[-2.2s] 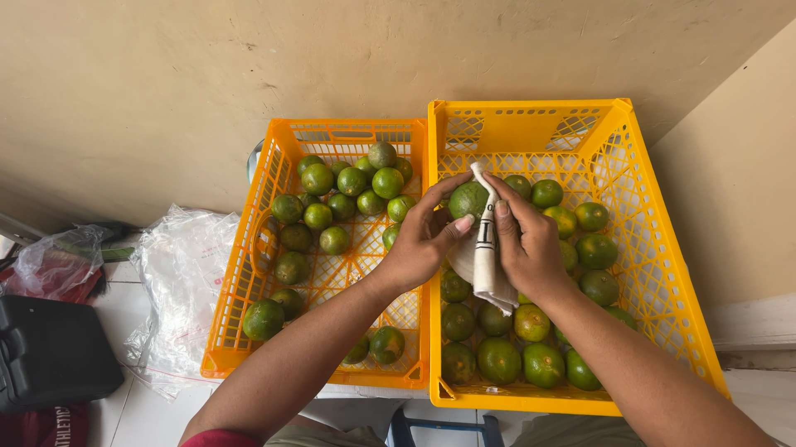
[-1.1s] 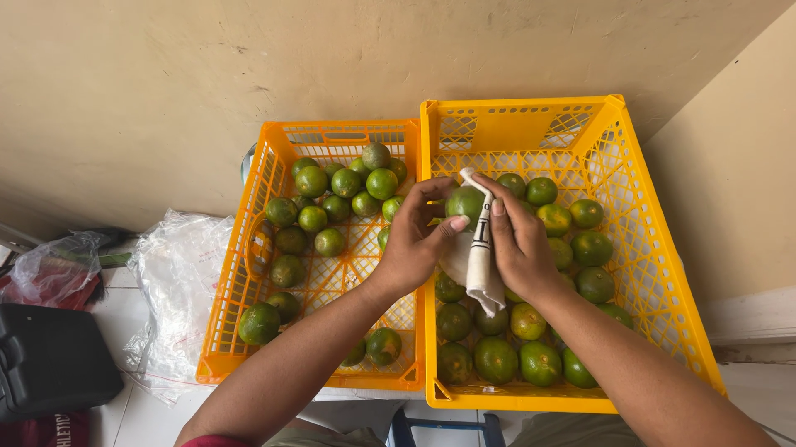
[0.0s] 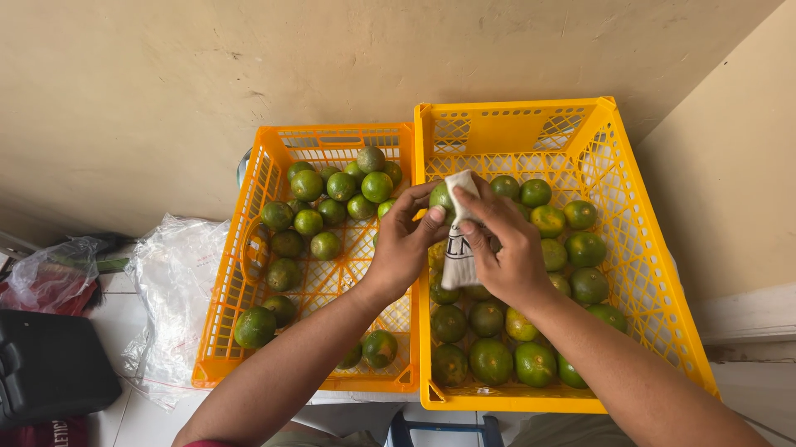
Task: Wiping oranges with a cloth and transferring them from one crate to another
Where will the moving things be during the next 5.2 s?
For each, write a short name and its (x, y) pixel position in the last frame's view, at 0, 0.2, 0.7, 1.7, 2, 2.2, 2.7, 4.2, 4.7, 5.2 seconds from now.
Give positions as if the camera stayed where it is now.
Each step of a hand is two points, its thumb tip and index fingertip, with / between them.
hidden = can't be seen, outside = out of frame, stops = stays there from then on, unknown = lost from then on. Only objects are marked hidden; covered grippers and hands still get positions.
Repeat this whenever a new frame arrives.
white cloth with black lettering: (461, 238) (474, 250) (472, 248) (455, 239) (472, 260) (461, 239) (457, 238) (464, 243) stops
green orange: (445, 201) (462, 210) (462, 215) (443, 213) (458, 214) (448, 207) (446, 209) (449, 206) (455, 206) (451, 201)
left hand: (441, 213)/(436, 182) (459, 223)/(460, 184) (461, 229)/(464, 195) (428, 210)/(437, 196) (459, 226)/(449, 190) (429, 209)/(442, 187) (423, 204)/(438, 184) (450, 221)/(446, 185) (447, 215)/(451, 178) (427, 203)/(441, 171)
right hand: (469, 218)/(454, 184) (494, 205)/(472, 173) (487, 208)/(471, 186) (464, 229)/(452, 198) (497, 216)/(475, 185) (469, 230)/(466, 192) (460, 231)/(457, 197) (468, 226)/(463, 189) (472, 229)/(479, 191) (477, 221)/(480, 193)

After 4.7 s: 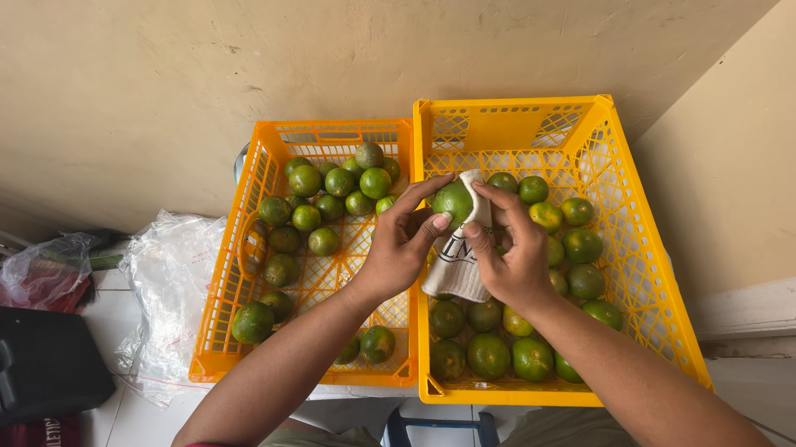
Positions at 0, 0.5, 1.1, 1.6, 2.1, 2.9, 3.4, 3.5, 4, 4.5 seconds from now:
white cloth with black lettering: (460, 248) (464, 245) (455, 248) (454, 248) (452, 244) (471, 260) (466, 259) (461, 256) (464, 268) (462, 266)
left hand: (445, 211)/(449, 174) (425, 199)/(439, 167) (432, 208)/(439, 187) (427, 205)/(436, 185) (427, 202)/(440, 185) (457, 229)/(461, 186) (454, 226)/(459, 187) (446, 218)/(442, 178) (445, 221)/(451, 177) (456, 229)/(457, 188)
right hand: (470, 225)/(477, 187) (475, 218)/(478, 189) (464, 219)/(454, 195) (469, 228)/(454, 187) (462, 226)/(449, 194) (492, 211)/(468, 182) (485, 213)/(466, 181) (475, 219)/(466, 181) (490, 214)/(474, 175) (480, 219)/(464, 179)

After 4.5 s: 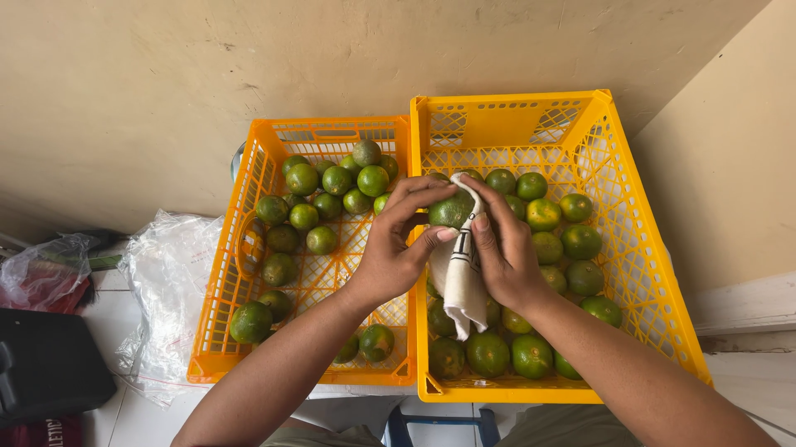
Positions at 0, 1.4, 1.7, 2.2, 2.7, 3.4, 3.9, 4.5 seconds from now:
white cloth with black lettering: (460, 264) (451, 245) (449, 259) (456, 242) (453, 263) (454, 237) (456, 235) (458, 241)
left hand: (454, 227)/(455, 186) (445, 217)/(446, 186) (431, 203)/(436, 187) (434, 205)/(445, 181) (439, 213)/(440, 183) (425, 200)/(441, 185) (439, 211)/(446, 176) (439, 213)/(440, 172)
right hand: (478, 217)/(461, 176) (452, 228)/(447, 189) (451, 233)/(449, 189) (453, 231)/(455, 183) (456, 230)/(456, 186) (453, 228)/(444, 190) (456, 223)/(453, 181) (457, 224)/(470, 184)

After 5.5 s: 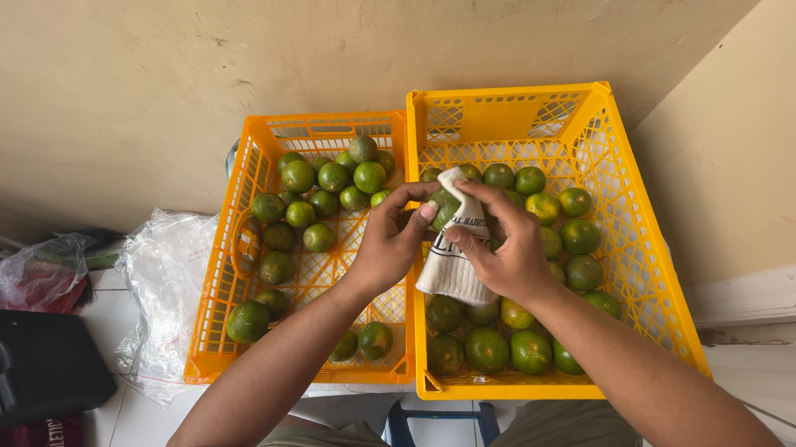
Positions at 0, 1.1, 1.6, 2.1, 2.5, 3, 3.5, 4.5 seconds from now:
white cloth with black lettering: (455, 251) (474, 227) (398, 236) (401, 248) (437, 276) stops
green orange: (444, 209) (413, 173) (333, 143) (375, 159) (428, 185) (450, 210) (451, 212) (558, 140)
left hand: (432, 205)/(441, 188) (410, 186)/(399, 147) (333, 156)/(310, 128) (372, 167)/(355, 139) (431, 203)/(419, 157) (450, 230)/(444, 184) (456, 238)/(439, 187) (535, 189)/(530, 157)
right hand: (448, 233)/(458, 186) (486, 179)/(488, 157) (418, 254)/(393, 230) (406, 289)/(399, 283) (462, 203)/(456, 195) (444, 223)/(458, 184) (446, 222)/(447, 188) (553, 140)/(568, 117)

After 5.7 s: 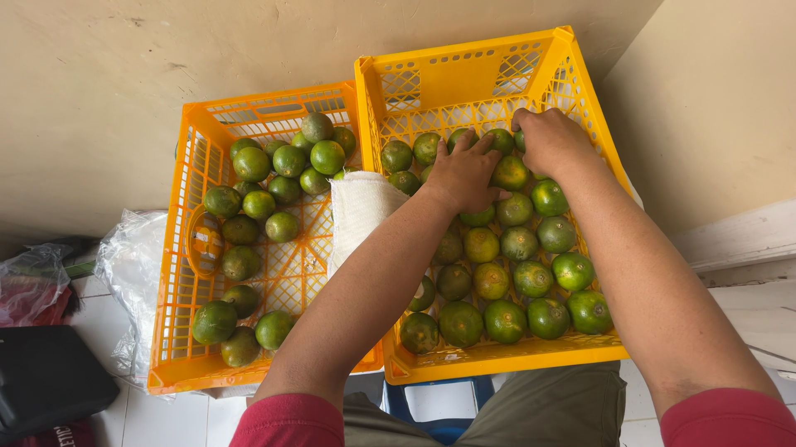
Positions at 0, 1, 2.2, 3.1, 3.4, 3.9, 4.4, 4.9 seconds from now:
green orange: hidden hidden (322, 236) (301, 230) (297, 228) (264, 219) (256, 219) (246, 218)
green orange: (282, 227) (282, 227) (282, 227) (269, 229) (277, 234) (290, 243) (303, 250) (272, 256)
left hand: (509, 197)/(498, 156) (511, 195)/(501, 156) (270, 206)/(260, 194) (273, 249)/(260, 211) (297, 257)/(279, 216) (286, 231)/(269, 205) (317, 271)/(298, 229) (280, 231)/(254, 193)
right hand: (535, 152)/(523, 127) (531, 150)/(523, 121) (300, 173)/(286, 165) (324, 230)/(297, 205) (316, 232)/(302, 202) (254, 206)/(273, 195) (352, 226)/(334, 198) (226, 210)/(264, 209)

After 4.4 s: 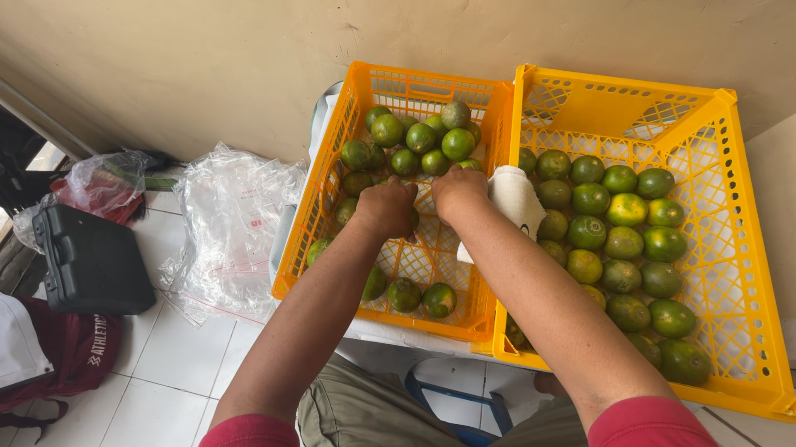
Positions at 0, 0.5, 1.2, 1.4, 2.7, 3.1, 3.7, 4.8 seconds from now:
white cloth with black lettering: (514, 205) (514, 205) (486, 216) (512, 204) (567, 207) (576, 209) (573, 204) (576, 213)
green orange: (407, 174) (408, 169) (419, 163) (437, 167) (561, 173) (569, 182) (560, 174) (583, 165)
green orange: (408, 220) (387, 215) stops
left hand: (414, 243)/(408, 200) (426, 191)/(408, 152) (455, 177)/(431, 153) (447, 151)/(441, 157) (570, 186)/(560, 166) (555, 174)/(564, 176) (540, 168)/(556, 175) (562, 181)/(563, 137)
right hand: (457, 212)/(444, 183) (399, 156)/(412, 168) (469, 252)/(486, 203) (520, 215)/(514, 211) (595, 192)/(602, 166) (612, 175)/(607, 155) (588, 193)/(583, 147) (612, 176)/(598, 133)

